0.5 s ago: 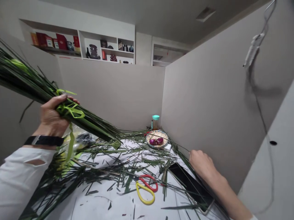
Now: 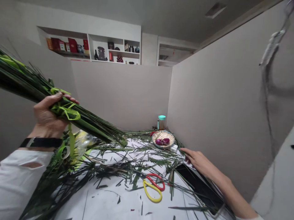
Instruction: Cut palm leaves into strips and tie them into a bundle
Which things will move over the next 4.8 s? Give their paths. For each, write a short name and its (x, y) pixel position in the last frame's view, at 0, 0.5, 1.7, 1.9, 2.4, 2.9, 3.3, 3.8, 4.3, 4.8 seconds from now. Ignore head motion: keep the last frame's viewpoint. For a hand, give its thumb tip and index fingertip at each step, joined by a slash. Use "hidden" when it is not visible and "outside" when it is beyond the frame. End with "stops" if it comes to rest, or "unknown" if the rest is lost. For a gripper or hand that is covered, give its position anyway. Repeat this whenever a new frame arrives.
palm leaf bundle tied with green ribbon: (57, 103) (79, 102) (78, 106) (78, 106) (80, 106) (83, 106) (79, 101) (64, 96) (40, 89) (114, 128)
thin palm leaf strip: hidden (140, 143) (141, 142) (141, 141) (142, 140) (151, 139) (158, 138) (173, 143) (171, 141) hidden
left hand: (62, 96)/(63, 95) (87, 98)/(89, 97) (82, 96)/(87, 101) (82, 95)/(88, 99) (84, 96)/(89, 101) (87, 94)/(93, 95) (82, 90)/(89, 93) unknown
right hand: (188, 155)/(180, 150) (145, 148)/(142, 143) (146, 149)/(145, 149) (147, 144)/(146, 150) (147, 142)/(147, 148) (158, 141)/(160, 150) (170, 145)/(171, 146) (181, 147)/(181, 144) (176, 145)/(175, 144) (134, 163)/(137, 141)

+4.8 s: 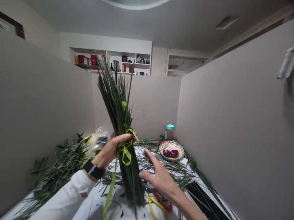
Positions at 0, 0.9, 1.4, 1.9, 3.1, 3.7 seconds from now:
palm leaf bundle tied with green ribbon: (123, 134) (131, 132) (127, 147) (151, 155) (176, 155) (164, 160)
loose palm leaf scraps: hidden outside outside outside outside (62, 213)
left hand: (131, 134)/(134, 133) (124, 140)/(129, 133) (138, 156)/(140, 154) (137, 184)/(140, 182) outside/(50, 207) (73, 218)/(72, 196)
right hand: (140, 172)/(144, 150) (132, 166)/(135, 151) (141, 178)/(139, 161) (158, 174)/(156, 163) (179, 171)/(177, 165) (169, 172)/(168, 163)

